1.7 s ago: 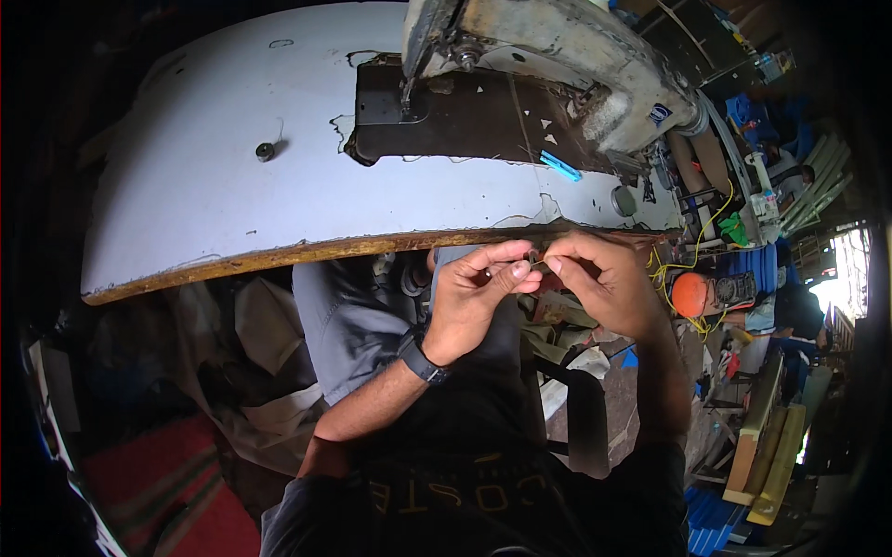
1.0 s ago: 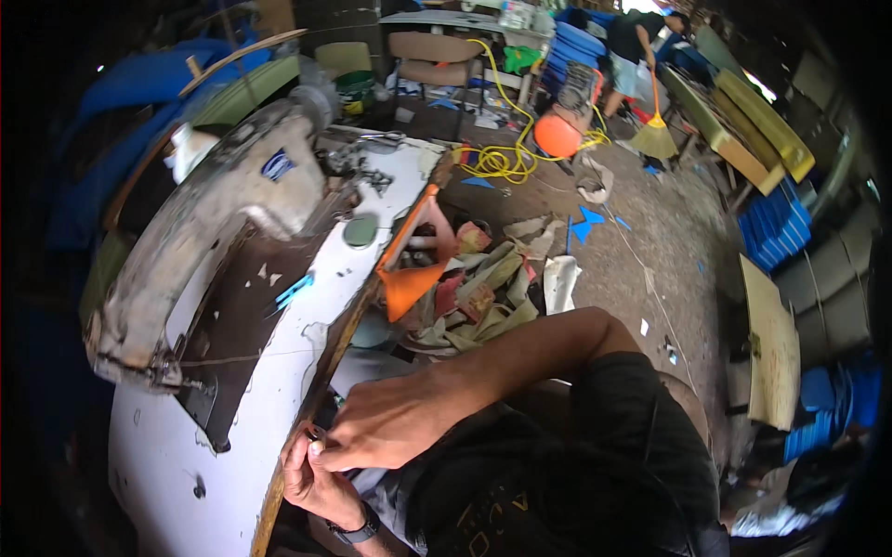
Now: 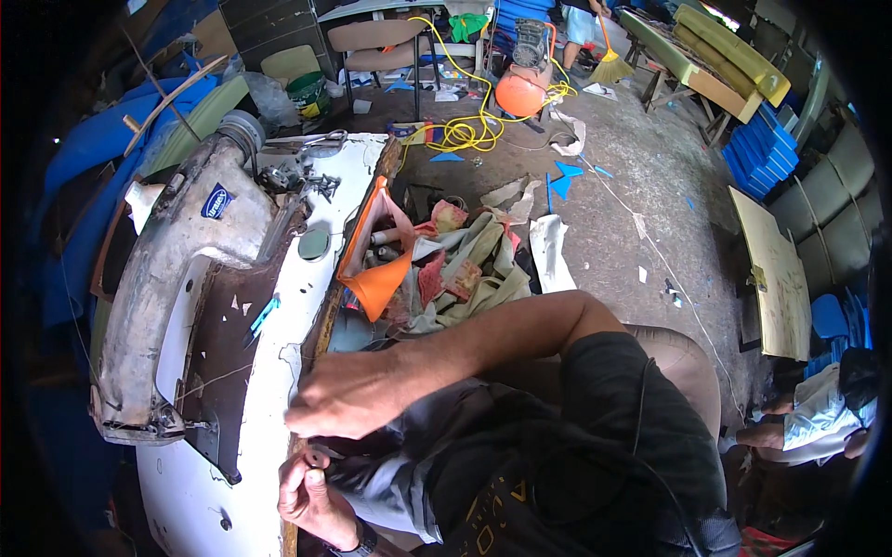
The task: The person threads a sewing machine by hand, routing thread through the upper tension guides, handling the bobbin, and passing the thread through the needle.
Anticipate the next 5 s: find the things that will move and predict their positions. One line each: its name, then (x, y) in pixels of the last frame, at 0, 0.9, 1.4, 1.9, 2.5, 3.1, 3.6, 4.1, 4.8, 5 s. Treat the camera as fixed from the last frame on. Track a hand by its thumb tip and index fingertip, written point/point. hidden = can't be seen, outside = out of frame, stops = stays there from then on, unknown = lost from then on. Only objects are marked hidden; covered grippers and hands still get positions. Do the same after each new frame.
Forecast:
small metal bobbin: (316, 458) (308, 444) (301, 446) (324, 454) (295, 264) (300, 162) (293, 169) (279, 172) stops
thin tan sewing thread: (300, 437) (296, 402) (307, 448) (312, 432) (362, 383) (276, 323) stops
left hand: (318, 474)/(304, 463) (315, 451)/(303, 446) (302, 455)/(291, 450) (321, 460)/(302, 445) (406, 419)/(404, 393) (266, 462)/(273, 461) (267, 466)/(276, 466) (268, 462)/(276, 463) (269, 466)/(278, 468) (273, 467)/(280, 471)
right hand: (310, 439)/(319, 421) (334, 451)/(328, 442) (337, 455)/(328, 449) (329, 431)/(330, 416) (306, 299)/(297, 306) (298, 159)/(301, 156) (299, 161)/(296, 161) (280, 172)/(290, 165) (301, 172)/(310, 174) (299, 172)/(314, 172)

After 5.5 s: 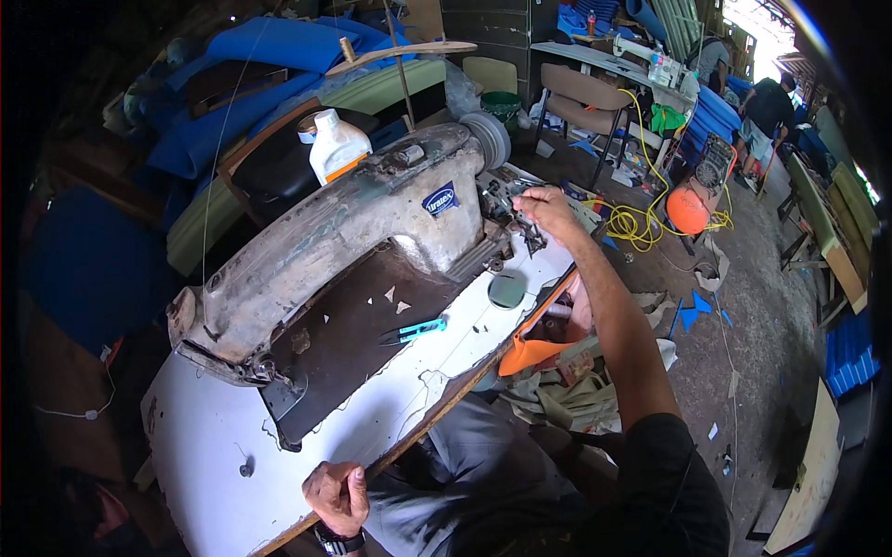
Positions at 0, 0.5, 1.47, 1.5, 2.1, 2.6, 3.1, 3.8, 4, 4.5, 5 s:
thin tan sewing thread: (425, 348) (428, 353) (435, 363) (437, 362) stops
left hand: (359, 468)/(354, 472) (376, 465)/(366, 472) (377, 469)/(368, 475) (377, 469)/(368, 476) (371, 468)/(364, 473) stops

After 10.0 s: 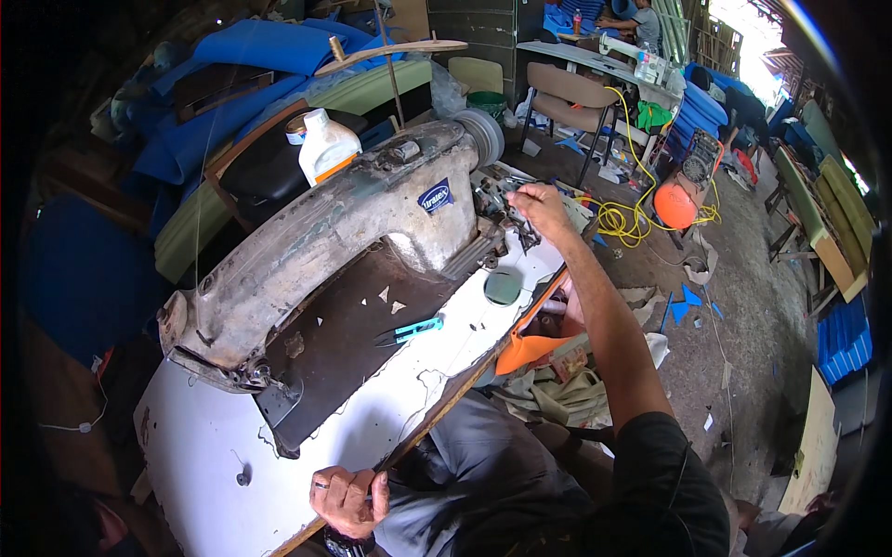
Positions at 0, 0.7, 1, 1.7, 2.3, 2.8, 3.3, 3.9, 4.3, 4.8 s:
thin tan sewing thread: (442, 356) (379, 345) (354, 339) (353, 365) (309, 449) (304, 445) (304, 446) (308, 456) (307, 459) (306, 442)
right hand: (507, 197)/(512, 205) (509, 200)/(509, 204) (541, 171)/(537, 171) (530, 172)/(526, 174) (511, 198)/(512, 206) (507, 200)/(509, 208) (506, 195)/(506, 203) (494, 185)/(496, 193) (491, 180)/(492, 185) (481, 174)/(488, 181)

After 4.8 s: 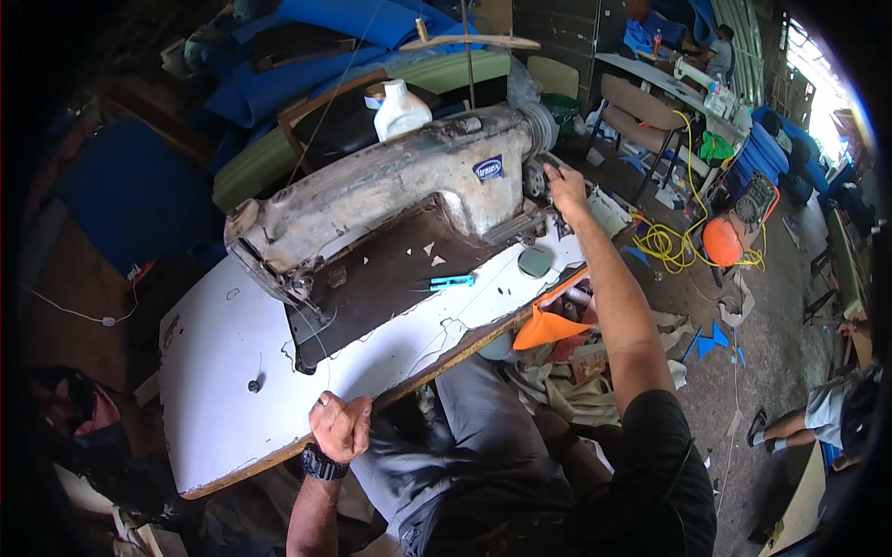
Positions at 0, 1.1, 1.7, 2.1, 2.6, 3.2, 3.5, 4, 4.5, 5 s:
small metal bobbin: (549, 173) (548, 168) hidden hidden hidden (474, 249) hidden hidden hidden (456, 250)
small metal bobbin: (527, 240) (527, 240) (527, 240) (527, 240) (527, 240) (527, 240) hidden hidden hidden (496, 340)
thin tan sewing thread: (328, 365) (446, 307) (414, 314) (397, 299) (463, 270) (446, 251) (480, 249) (432, 273) (400, 289) (378, 301)
left hand: (361, 406)/(362, 401) (350, 404)/(351, 393) (470, 424)/(454, 386) (464, 465)/(448, 457) (547, 545)/(531, 545) (461, 250)/(457, 232) (528, 250)/(540, 242) (520, 245)/(522, 245) (525, 307)/(534, 291) (463, 347)/(486, 331)
right hand: (543, 166)/(548, 175) (544, 160)/(540, 179) (477, 412)/(488, 400) (544, 441)/(535, 418) (679, 494)/(680, 491) (670, 428)/(675, 405) (643, 402)/(650, 386) (677, 406)/(661, 383) (627, 309)/(624, 308) (516, 350)/(513, 352)

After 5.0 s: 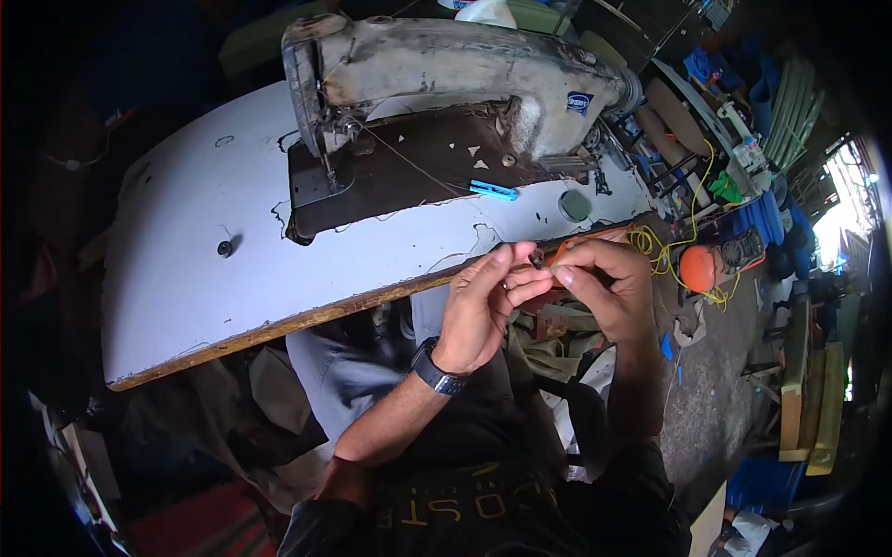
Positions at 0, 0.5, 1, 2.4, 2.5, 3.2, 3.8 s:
small metal bobbin: (537, 258) (533, 271) (473, 293) (446, 285) (443, 284) (479, 308) (471, 298)
thin tan sewing thread: (425, 173) (428, 166) (499, 275) (464, 188) (455, 186) (418, 167) (420, 160)
left hand: (505, 253)/(530, 245) (523, 290)/(526, 264) (460, 300)/(463, 281) (441, 295)/(444, 271) (439, 299)/(442, 277) (471, 322)/(474, 297) (465, 314)/(470, 291)
right hand: (567, 272)/(563, 273) (560, 260)/(556, 260) (515, 293)/(528, 292) (481, 334)/(494, 327) (484, 328)/(496, 320) (497, 324)/(500, 318) (490, 309)/(489, 298)

